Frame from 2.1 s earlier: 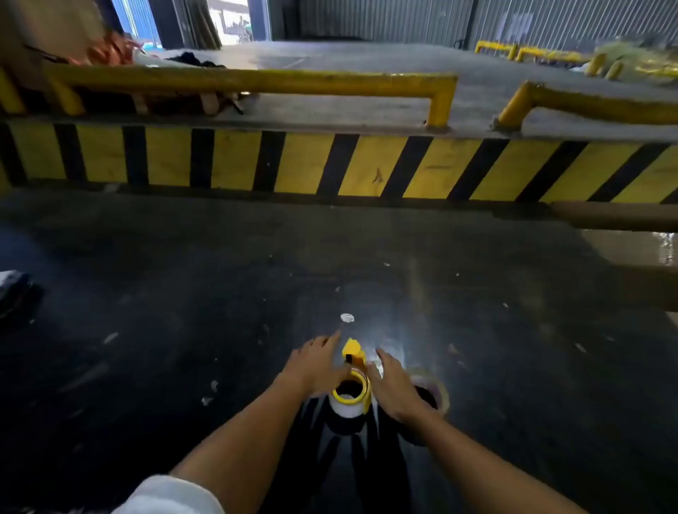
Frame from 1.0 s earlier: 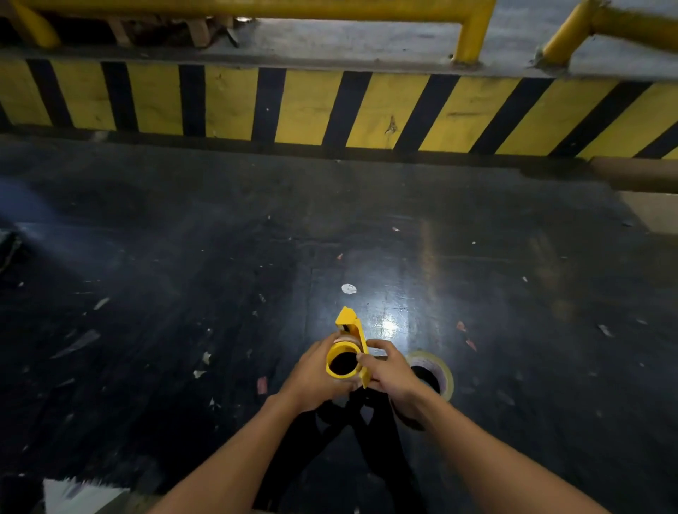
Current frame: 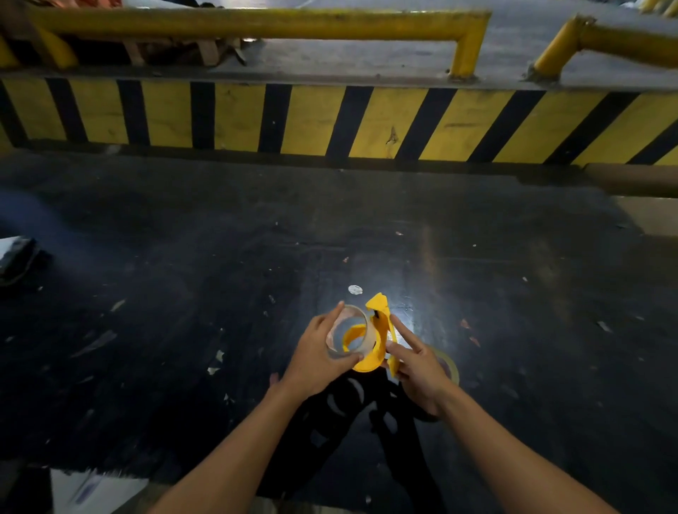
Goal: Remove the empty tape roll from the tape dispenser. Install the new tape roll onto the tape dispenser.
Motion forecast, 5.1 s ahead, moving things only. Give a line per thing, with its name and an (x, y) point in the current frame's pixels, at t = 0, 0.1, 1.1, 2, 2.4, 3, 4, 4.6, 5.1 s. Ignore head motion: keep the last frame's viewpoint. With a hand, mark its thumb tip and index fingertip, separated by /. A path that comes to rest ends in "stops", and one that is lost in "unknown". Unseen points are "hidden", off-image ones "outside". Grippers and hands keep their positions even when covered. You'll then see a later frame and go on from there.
yellow tape dispenser: (375, 336) (379, 334) (469, 358) (518, 379) (484, 358) (455, 349) (456, 325) (467, 317) (448, 317)
empty tape roll core: (351, 332) (340, 328) (305, 371) stops
full clear tape roll: (438, 372) (438, 372) (438, 372) (440, 366) (455, 353) (445, 363) (442, 335) (450, 325) (446, 333)
left hand: (360, 357)/(340, 302) (354, 354)/(329, 301) (378, 378)/(360, 329) (458, 390)/(451, 347) (476, 382)/(469, 328) (469, 381)/(460, 333) (442, 334)/(434, 298) (458, 328)/(421, 287) (463, 350)/(435, 283)
right hand: (384, 346)/(384, 317) (389, 345)/(391, 316) (480, 374)/(490, 342) (523, 387)/(531, 358) (486, 371)/(489, 340) (462, 365)/(461, 333) (450, 343)/(465, 319) (469, 337)/(460, 313) (453, 350)/(459, 298)

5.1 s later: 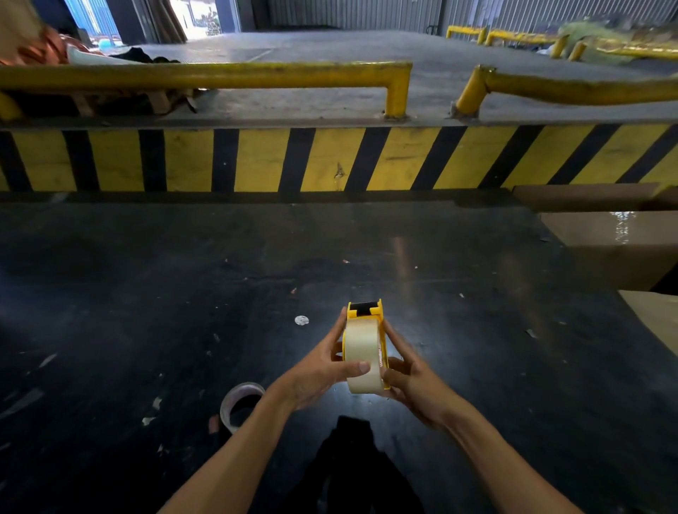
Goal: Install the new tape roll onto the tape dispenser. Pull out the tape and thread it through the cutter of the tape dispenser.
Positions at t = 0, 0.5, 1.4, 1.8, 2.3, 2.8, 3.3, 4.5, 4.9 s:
yellow tape dispenser: (366, 339) (363, 336) (374, 348) (379, 347) (381, 346) (377, 337) (373, 331) (367, 321) (375, 335)
full clear tape roll: (363, 355) (367, 358) (380, 372) (383, 375) (385, 374) (379, 363) (357, 343) hidden hidden
left hand: (376, 370)/(357, 307) (381, 369)/(352, 299) (394, 390)/(367, 311) (399, 394)/(372, 313) (399, 393)/(371, 313) (392, 381)/(366, 307) (342, 340)/(338, 306) (359, 348)/(349, 296) (367, 357)/(360, 305)
right hand: (376, 371)/(379, 320) (390, 321)/(388, 289) (389, 297)/(388, 305) (385, 295)/(383, 298) (387, 295)/(387, 297) (420, 302)/(395, 306) (391, 344)/(384, 320) (391, 272)/(388, 265) (375, 283)/(376, 289)

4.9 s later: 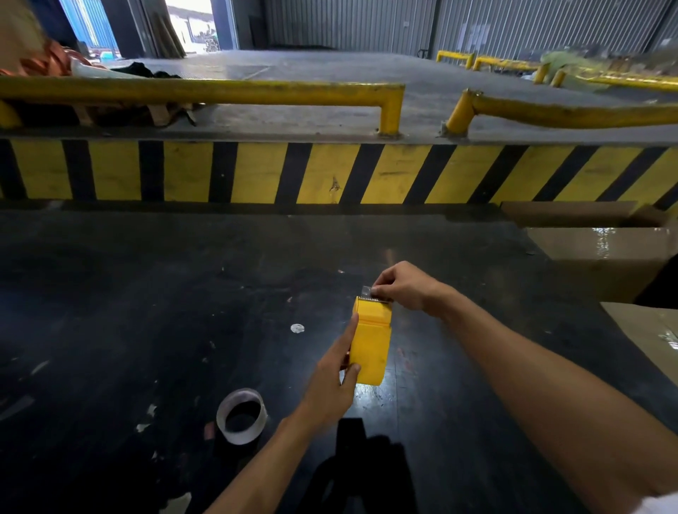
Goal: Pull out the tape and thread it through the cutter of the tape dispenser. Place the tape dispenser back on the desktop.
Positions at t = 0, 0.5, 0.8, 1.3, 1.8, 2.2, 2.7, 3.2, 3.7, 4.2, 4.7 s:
yellow tape dispenser: (371, 339) (377, 347) (379, 353) (380, 350) (371, 332) (379, 350) (364, 390) (359, 393) stops
empty tape roll core: (242, 415) (242, 415) (242, 415) (242, 415) (242, 415) (242, 415) (242, 415) (242, 415) (242, 415) (242, 415) (280, 402)
full clear tape roll: hidden hidden hidden hidden (349, 354) (355, 357) (357, 403) (352, 404) stops
left hand: (362, 360)/(357, 310) (381, 355)/(364, 308) (383, 359)/(366, 319) (382, 349)/(364, 307) (380, 349)/(348, 306) (385, 384)/(365, 323) (342, 398)/(336, 374) (335, 401)/(335, 379) (331, 396)/(333, 376) (297, 393)/(294, 367) (287, 410)/(284, 383)
right hand: (371, 290)/(371, 296) (376, 282)/(376, 287) (379, 288)/(378, 293) (389, 302)/(384, 308) (379, 328)/(379, 304) (376, 345)/(390, 323) (371, 383)/(370, 354) (360, 381)/(364, 357) (361, 376)/(367, 358) (364, 388)/(372, 370) (366, 398)/(369, 375)

